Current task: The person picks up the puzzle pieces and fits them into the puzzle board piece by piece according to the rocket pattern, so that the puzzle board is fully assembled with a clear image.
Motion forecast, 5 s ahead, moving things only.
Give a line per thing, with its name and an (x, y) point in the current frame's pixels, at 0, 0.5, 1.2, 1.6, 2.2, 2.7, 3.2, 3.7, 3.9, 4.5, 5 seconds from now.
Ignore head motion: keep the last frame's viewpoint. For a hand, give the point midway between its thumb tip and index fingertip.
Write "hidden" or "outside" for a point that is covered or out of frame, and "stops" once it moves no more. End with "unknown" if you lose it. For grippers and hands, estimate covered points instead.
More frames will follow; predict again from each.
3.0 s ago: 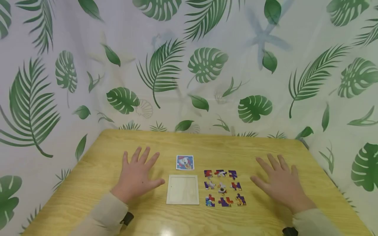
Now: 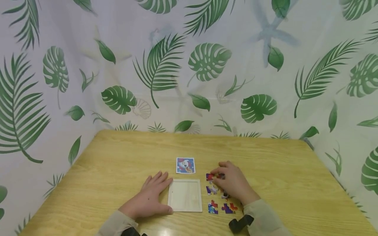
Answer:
red and purple corner puzzle piece: (210, 177) (210, 177) (204, 178) (193, 182) (178, 184) stops
right hand: (216, 171) (216, 171) (209, 172) (200, 176) (187, 178) (185, 179) (186, 179) (188, 180) (187, 180) (187, 179) (206, 168)

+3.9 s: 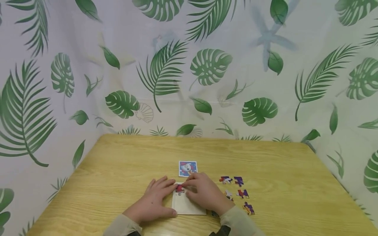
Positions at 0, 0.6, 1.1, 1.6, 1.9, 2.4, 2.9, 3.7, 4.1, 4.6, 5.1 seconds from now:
red, purple and white edge puzzle piece: (226, 180) (226, 180) (226, 180) (226, 180) (226, 180) (226, 179) (226, 180) (221, 181) (206, 183) (193, 187) (190, 187)
right hand: (190, 183) (189, 182) (209, 171) (229, 170) (231, 173) (230, 173) (230, 175) (225, 176) (212, 178) (201, 182) (197, 181)

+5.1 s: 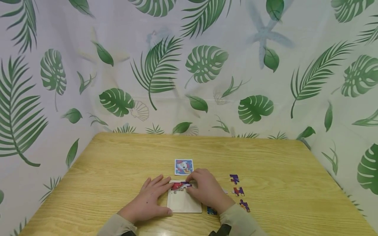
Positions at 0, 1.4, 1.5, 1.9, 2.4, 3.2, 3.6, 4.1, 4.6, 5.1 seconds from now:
dark purple corner puzzle piece: (234, 178) (234, 178) (234, 178) (234, 178) (234, 178) (234, 179) (230, 178) (219, 181) (206, 184) (196, 186)
right hand: (193, 180) (200, 175) (210, 172) (236, 169) (237, 172) (237, 173) (232, 173) (223, 176) (212, 178) (203, 180)

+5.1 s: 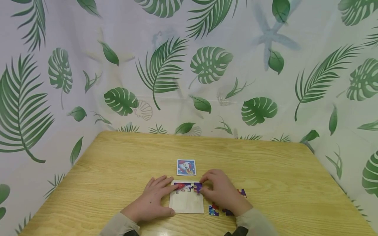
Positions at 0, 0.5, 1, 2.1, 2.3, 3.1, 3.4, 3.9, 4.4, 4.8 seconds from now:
white and blue-purple edge puzzle piece: (212, 192) (212, 192) (212, 192) (212, 192) (213, 191) (214, 191) (213, 189) (191, 189) (182, 191) (180, 192)
right hand: (205, 181) (203, 181) (201, 183) (216, 184) (216, 186) (217, 186) (216, 184) (197, 185) (190, 185) (188, 186)

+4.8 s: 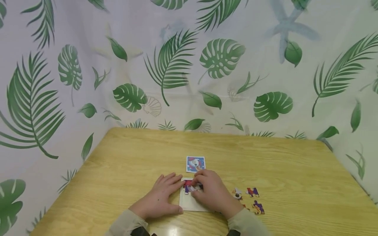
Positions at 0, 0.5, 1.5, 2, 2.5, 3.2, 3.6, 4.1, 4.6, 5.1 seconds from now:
right hand: (198, 184) (195, 184) (195, 187) (195, 187) (197, 186) (211, 176) (229, 176) (240, 186) (240, 187) (237, 186)

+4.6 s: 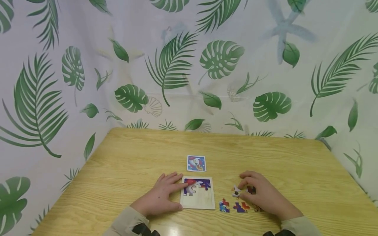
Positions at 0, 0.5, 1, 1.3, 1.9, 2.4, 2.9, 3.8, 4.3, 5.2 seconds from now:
white puzzle piece with black spot: (236, 191) (234, 190) (221, 189) (209, 190) (198, 192) stops
right hand: (240, 186) (237, 185) (226, 184) (216, 185) (206, 186) (206, 186) (204, 186) (207, 182) (248, 176) (254, 184)

